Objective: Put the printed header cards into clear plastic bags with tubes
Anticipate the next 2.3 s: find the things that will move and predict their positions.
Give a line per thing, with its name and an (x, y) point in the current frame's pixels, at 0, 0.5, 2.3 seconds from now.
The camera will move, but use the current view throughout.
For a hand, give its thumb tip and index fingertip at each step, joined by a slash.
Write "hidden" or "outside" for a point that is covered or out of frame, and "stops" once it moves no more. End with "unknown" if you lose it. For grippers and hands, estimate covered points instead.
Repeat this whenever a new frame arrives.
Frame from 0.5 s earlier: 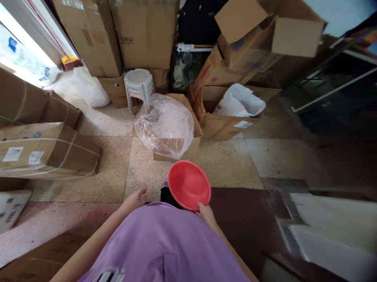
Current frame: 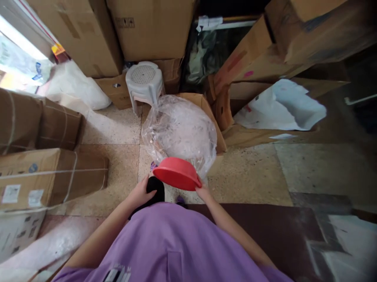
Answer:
red plastic basin: (177, 174) (177, 147) (189, 137)
left hand: (153, 190)/(149, 175) (164, 149)/(167, 135) (178, 133)/(177, 133)

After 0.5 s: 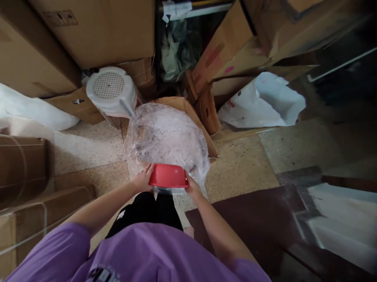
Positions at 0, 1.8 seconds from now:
red plastic basin: (169, 177) (178, 144)
left hand: (153, 184)/(154, 164) (166, 144)/(165, 143)

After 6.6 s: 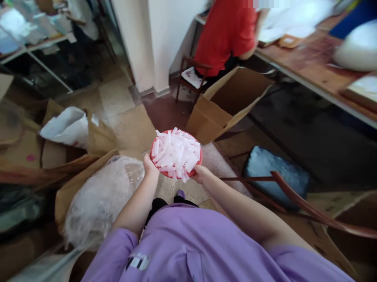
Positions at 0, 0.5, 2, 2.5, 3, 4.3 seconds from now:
red plastic basin: (176, 154) (275, 112) outside outside outside outside
heap of translucent plastic tubes: (176, 152) (277, 110) outside outside outside outside
left hand: (150, 153)/(154, 149) (247, 98)/(253, 97) outside outside outside outside

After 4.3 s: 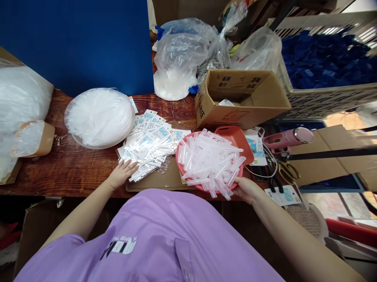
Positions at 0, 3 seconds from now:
red plastic basin: (209, 162) (179, 158)
heap of translucent plastic tubes: (210, 161) (181, 156)
right hand: (224, 180)/(221, 175) (184, 181)/(186, 176)

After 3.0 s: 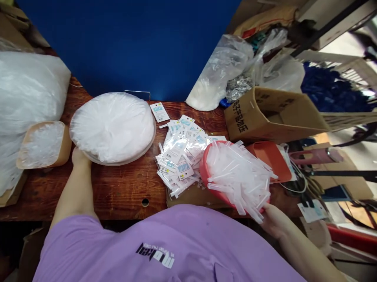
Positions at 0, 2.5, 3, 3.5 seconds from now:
red plastic basin: (234, 175) (368, 231) hidden hidden
heap of translucent plastic tubes: (237, 174) (375, 232) hidden hidden
right hand: (249, 203)/(251, 198) outside unknown

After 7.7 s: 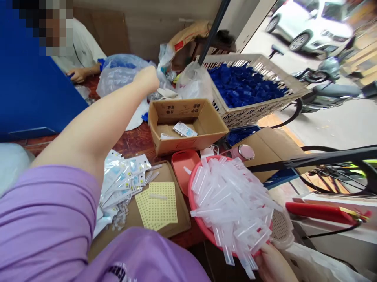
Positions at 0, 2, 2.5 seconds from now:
red plastic basin: (230, 208) (142, 186) (120, 141)
heap of translucent plastic tubes: (233, 204) (143, 184) (120, 139)
pile of printed header cards: (121, 184) (46, 217) (46, 225)
left hand: (159, 82)/(156, 78) (97, 227)/(104, 205) (65, 218)/(69, 200)
right hand: (245, 223)/(243, 220) (159, 195)/(158, 197) (134, 143)/(135, 145)

